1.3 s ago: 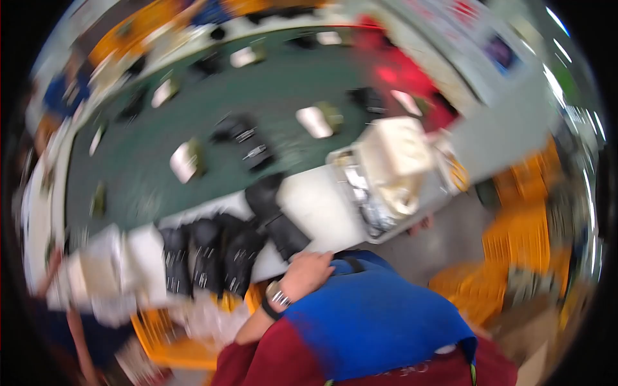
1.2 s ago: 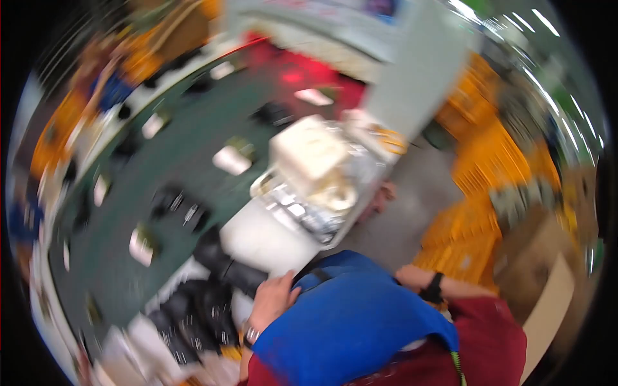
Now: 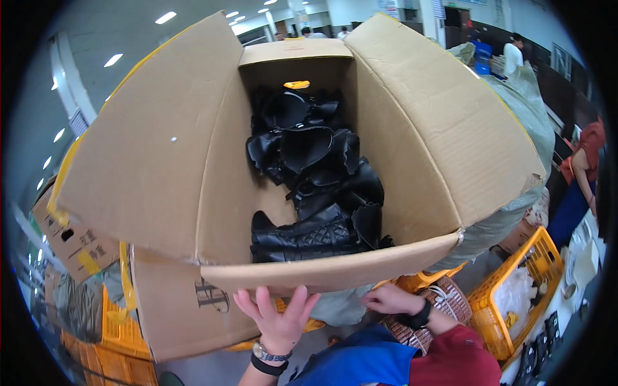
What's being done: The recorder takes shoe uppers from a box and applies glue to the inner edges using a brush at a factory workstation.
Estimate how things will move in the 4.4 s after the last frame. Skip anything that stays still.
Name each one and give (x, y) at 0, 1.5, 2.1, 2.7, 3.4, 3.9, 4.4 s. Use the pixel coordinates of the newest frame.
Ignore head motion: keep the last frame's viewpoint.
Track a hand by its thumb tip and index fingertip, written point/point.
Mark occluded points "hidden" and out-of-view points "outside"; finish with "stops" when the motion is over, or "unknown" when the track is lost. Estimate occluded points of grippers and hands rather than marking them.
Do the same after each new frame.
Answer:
large open cardboard box: (299, 169) (297, 176) (303, 165) (304, 166) (316, 170) (274, 231) (248, 276)
bunch of black boot uppers: (314, 145) (322, 120) (336, 123) (328, 102) (389, 40) (517, 152) (504, 343)
left hand: (311, 299)/(296, 290) (288, 308)/(245, 284) (288, 308)/(240, 280) (286, 301)/(239, 275) (278, 317)/(216, 285) (290, 356)/(275, 355) outside/(359, 350)
right hand: (366, 307)/(363, 304) (300, 140)/(296, 129) (336, 132)/(323, 130) (349, 98)/(329, 95) (442, 53)/(422, 38) (538, 223)/(525, 192) (498, 380)/(504, 354)

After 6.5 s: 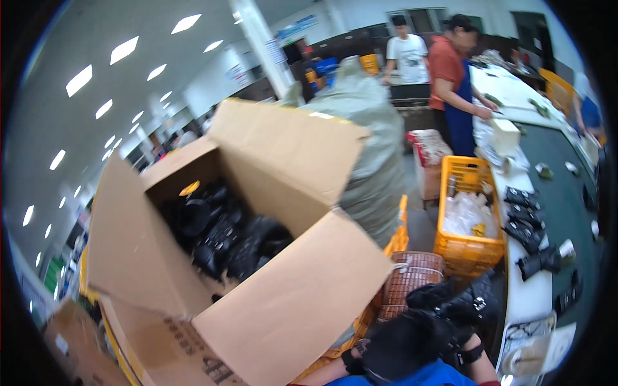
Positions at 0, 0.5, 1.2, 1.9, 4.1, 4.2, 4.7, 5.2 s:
large open cardboard box: (237, 246) (253, 235) (248, 245) (254, 235) hidden hidden hidden hidden
bunch of black boot uppers: (430, 328) (453, 300) (466, 294) (475, 285) (519, 308) (526, 309) (545, 270) (529, 198)
left hand: (394, 350)/(401, 357) (351, 322)/(353, 301) (281, 343)/(254, 314) (237, 349)/(184, 299) (521, 302)/(526, 300) (531, 299)/(534, 294) (549, 255)/(552, 258) (532, 187)/(532, 193)
right hand: (436, 335)/(430, 321) (457, 299)/(458, 279) (445, 291)/(445, 277) (440, 307)/(437, 296) (505, 336)/(505, 330) (508, 334)/(509, 330) (534, 277)/(542, 274) (538, 266)/(541, 266)

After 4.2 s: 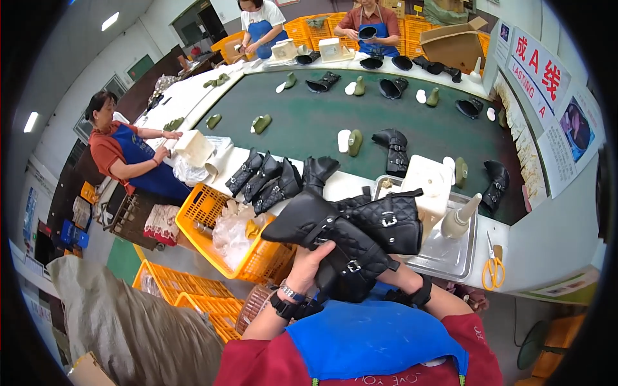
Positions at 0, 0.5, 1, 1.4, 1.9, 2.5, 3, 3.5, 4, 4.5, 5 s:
bunch of black boot uppers: (343, 236) (313, 192) (241, 166) (243, 173) (243, 172) (241, 167) (235, 162) stops
black buckled boot upper: (317, 174) (317, 174) (317, 174) (317, 174) (317, 174) (317, 174) (322, 187) (317, 177) (346, 202) (337, 180) (341, 181)
wooden glue brush: hidden (414, 231) (414, 231) (414, 231) (414, 231) (414, 231) (414, 231) (414, 231) (414, 231) (414, 231) (424, 240)
left hand: (331, 244)/(328, 230) (298, 187)/(306, 180) (232, 159)/(239, 160) (234, 166)/(236, 172) (232, 167)/(230, 168) (224, 162)/(219, 160) (281, 214)/(293, 206) (291, 168)/(326, 174) (330, 206)/(342, 190) (327, 194)/(337, 176) (328, 195)/(339, 181)
right hand: (360, 272)/(357, 265) (308, 223)/(314, 204) (303, 204)/(306, 196) (293, 202)/(296, 197) (289, 207)/(292, 202) (291, 213)/(294, 208) (322, 207)/(326, 211) (317, 207)/(314, 206) (366, 210)/(360, 212) (417, 237)/(428, 238) (421, 237)/(423, 244)

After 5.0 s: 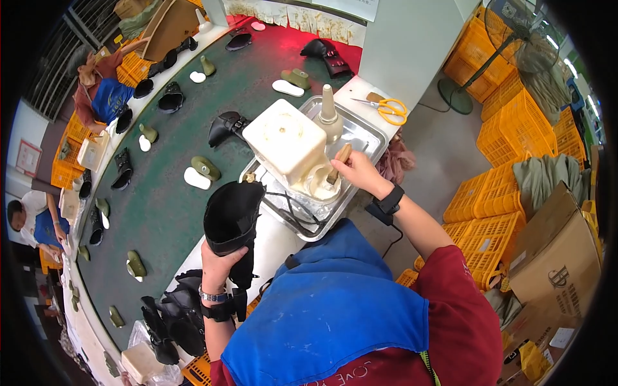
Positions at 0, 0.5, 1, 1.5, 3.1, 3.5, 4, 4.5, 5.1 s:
black buckled boot upper: (233, 227) (265, 227) (281, 230) (268, 233) (263, 221) (256, 218) (246, 215) (229, 229) (208, 248)
wooden glue brush: (339, 163) (352, 143) (306, 190) (312, 184) (315, 154) (308, 169) (296, 192) (323, 161) (332, 178)
left hand: (247, 250)/(234, 230) (263, 256)/(264, 221) (277, 261)/(278, 219) (271, 264)/(266, 225) (264, 247)/(239, 221) (261, 243)/(233, 219) (246, 239)/(221, 219) (246, 239)/(221, 223) (219, 259)/(219, 234)
right hand: (332, 164)/(337, 165) (351, 140)/(345, 141) (302, 200)/(295, 191) (308, 190)/(306, 184) (308, 153)/(305, 156) (301, 171)/(299, 170) (294, 195)/(295, 194) (324, 156)/(321, 161) (329, 179)/(337, 180)

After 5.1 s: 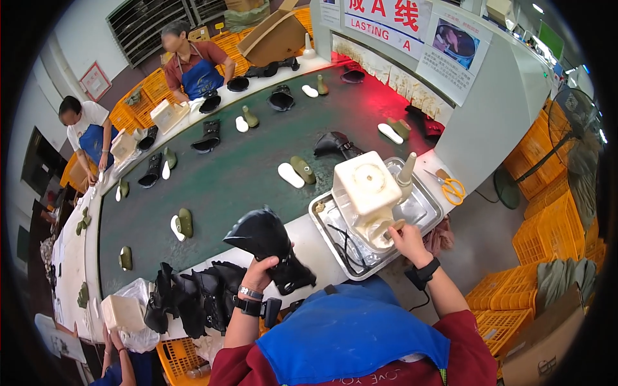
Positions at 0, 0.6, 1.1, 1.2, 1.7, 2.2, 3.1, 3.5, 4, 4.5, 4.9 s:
black buckled boot upper: (267, 247) (293, 245) (312, 249) (314, 252) (314, 250) (318, 252) (310, 243) (305, 234) (241, 207) (249, 197) (255, 189)
wooden glue brush: (394, 229) (416, 211) (371, 219) (365, 223) (365, 223) (362, 215) (374, 200) (386, 191) (424, 225) (401, 244) (417, 266)
left hand: (277, 259)/(281, 240) (319, 271)/(310, 246) (335, 276)/(327, 251) (327, 264)/(321, 243) (304, 247)/(297, 229) (309, 251)/(304, 232) (328, 274)/(321, 247) (322, 265)/(314, 235) (242, 195)/(243, 197) (358, 164)/(362, 159) (316, 152)/(320, 151)
right hand: (389, 229)/(394, 232) (419, 206)/(414, 214) (360, 223)/(361, 219) (357, 225)/(359, 222) (355, 226)/(356, 229) (352, 218)/(355, 219) (365, 197)/(363, 201) (379, 188)/(374, 194) (427, 218)/(420, 223) (396, 239)/(390, 242) (406, 260)/(405, 256)

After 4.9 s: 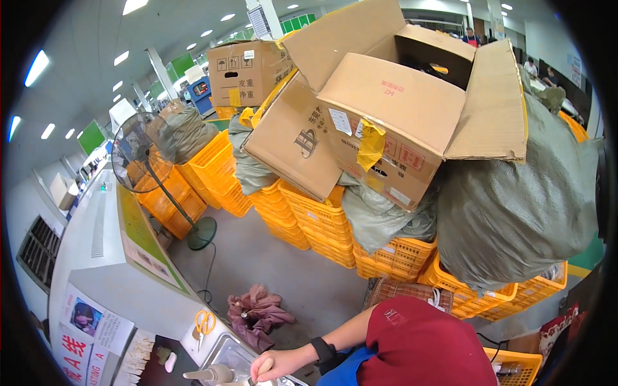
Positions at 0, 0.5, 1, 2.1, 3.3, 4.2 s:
wooden glue brush: (262, 370) outside outside outside (242, 369) (229, 363)
right hand: (260, 381)/(259, 381) outside outside outside (244, 376)/(246, 373) (229, 368)/(237, 370)

